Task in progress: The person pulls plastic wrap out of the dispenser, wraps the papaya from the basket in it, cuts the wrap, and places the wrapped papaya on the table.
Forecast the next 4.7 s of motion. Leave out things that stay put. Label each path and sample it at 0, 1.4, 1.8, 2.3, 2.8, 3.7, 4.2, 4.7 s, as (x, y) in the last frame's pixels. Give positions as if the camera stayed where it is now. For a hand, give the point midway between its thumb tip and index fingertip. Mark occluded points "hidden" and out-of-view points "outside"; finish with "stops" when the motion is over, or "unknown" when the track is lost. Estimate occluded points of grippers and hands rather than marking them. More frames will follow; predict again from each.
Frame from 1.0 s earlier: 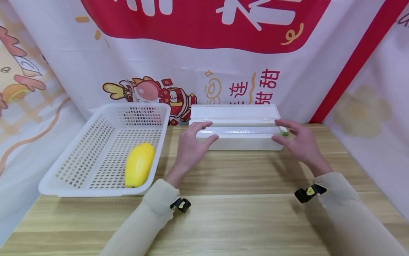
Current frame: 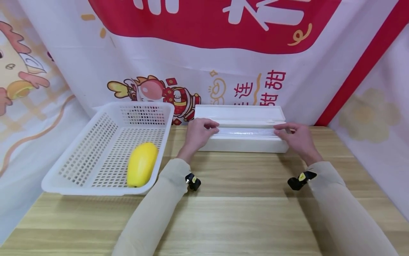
left hand: (216, 127) (212, 127) (212, 126) (207, 126) (207, 125) (206, 122) (206, 119) (206, 117)
right hand: (271, 129) (273, 125) (274, 125) (274, 125) (275, 125) (274, 124) (277, 124) (280, 121)

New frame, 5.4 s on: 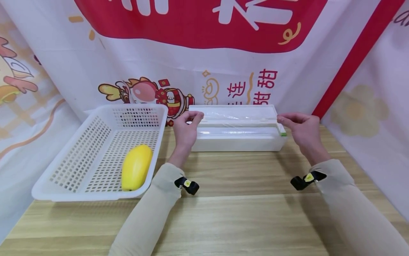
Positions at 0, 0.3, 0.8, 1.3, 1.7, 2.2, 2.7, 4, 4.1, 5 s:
clear plastic wrap sheet: (240, 123) (240, 121) (241, 119) (241, 115) (242, 112) (243, 106) (243, 101) (244, 86) (245, 85) (249, 74)
left hand: (199, 113) (199, 107) (198, 104) (198, 97) (197, 90) (198, 79) (197, 68) (191, 40) (191, 38) (191, 17)
right hand: (275, 115) (277, 110) (279, 106) (281, 98) (285, 89) (290, 77) (296, 65) (311, 35) (313, 32) (326, 15)

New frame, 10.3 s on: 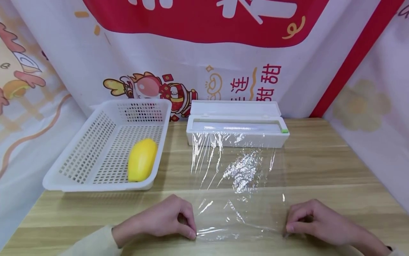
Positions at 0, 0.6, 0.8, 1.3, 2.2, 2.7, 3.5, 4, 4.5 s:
left hand: (193, 236) (190, 236) (191, 232) (190, 231) (187, 232) (190, 222) (172, 157) (136, 131) (135, 140)

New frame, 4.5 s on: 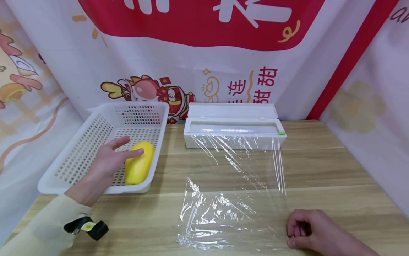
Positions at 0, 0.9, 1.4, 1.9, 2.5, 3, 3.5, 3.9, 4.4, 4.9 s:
yellow papaya: (139, 163) (139, 162) (139, 161) (138, 156) (141, 141) (176, 138) (220, 159) (232, 172) (233, 178) (232, 183)
left hand: (132, 142) (136, 150) (136, 149) (137, 141) (139, 126) (177, 127) (223, 152) (236, 168) (238, 176) (236, 182)

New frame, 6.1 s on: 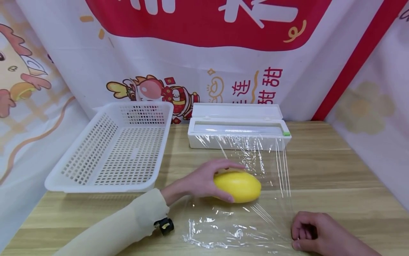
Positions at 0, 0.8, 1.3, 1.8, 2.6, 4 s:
yellow papaya: (236, 187) (234, 185) (234, 185) (234, 185) (234, 185) (232, 176)
clear plastic wrap sheet: (239, 196) (239, 196) (241, 194) (241, 192) (241, 175) (238, 166)
left hand: (237, 184) (197, 216) (183, 239) (185, 231) (188, 183) (192, 172)
right hand: (290, 240) (290, 239) (294, 248) (294, 242) (297, 200) (274, 174)

